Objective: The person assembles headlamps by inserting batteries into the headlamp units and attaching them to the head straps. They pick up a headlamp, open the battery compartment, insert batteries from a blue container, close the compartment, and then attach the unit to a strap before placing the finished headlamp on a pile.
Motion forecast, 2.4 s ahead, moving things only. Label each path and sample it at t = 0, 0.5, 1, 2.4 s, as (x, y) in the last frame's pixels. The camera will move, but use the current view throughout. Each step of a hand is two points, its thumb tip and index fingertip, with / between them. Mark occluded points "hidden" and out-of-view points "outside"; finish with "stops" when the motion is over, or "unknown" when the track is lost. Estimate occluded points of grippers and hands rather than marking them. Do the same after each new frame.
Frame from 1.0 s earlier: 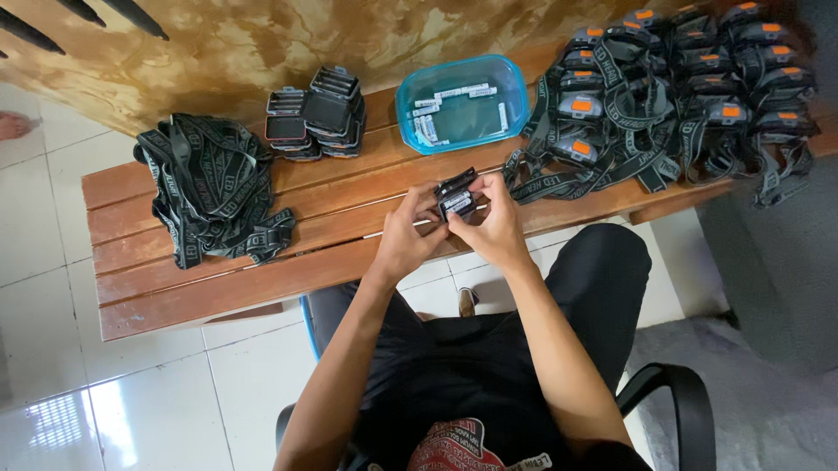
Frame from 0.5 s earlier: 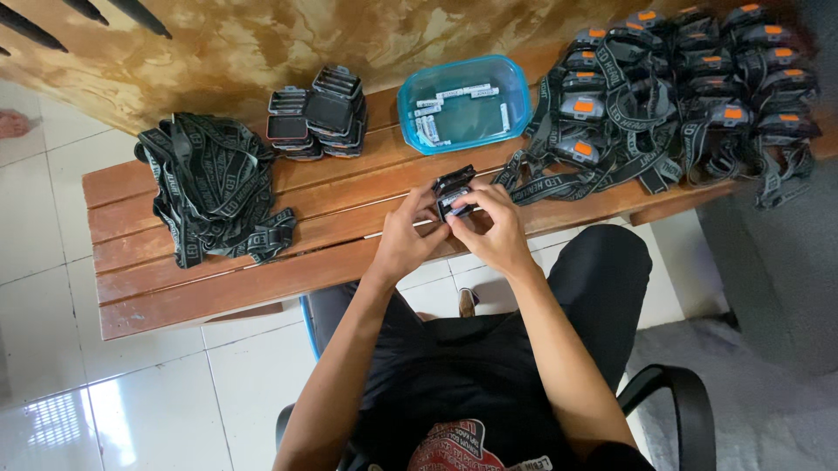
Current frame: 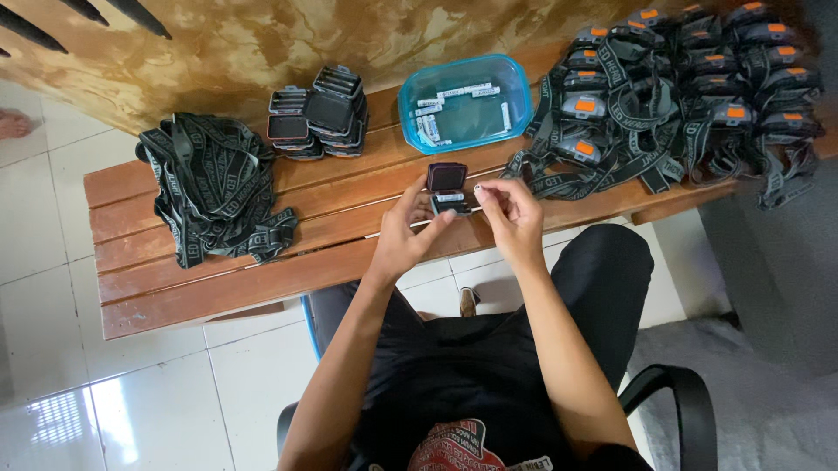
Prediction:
white battery: (479, 192) (468, 202) (439, 197) hidden
left hand: (452, 218)/(428, 175) (422, 193)/(425, 179) (425, 197)/(432, 176) (432, 202)/(422, 185)
right hand: (480, 192)/(480, 184) (473, 198)/(472, 186) (436, 202)/(436, 194) (437, 214)/(450, 175)

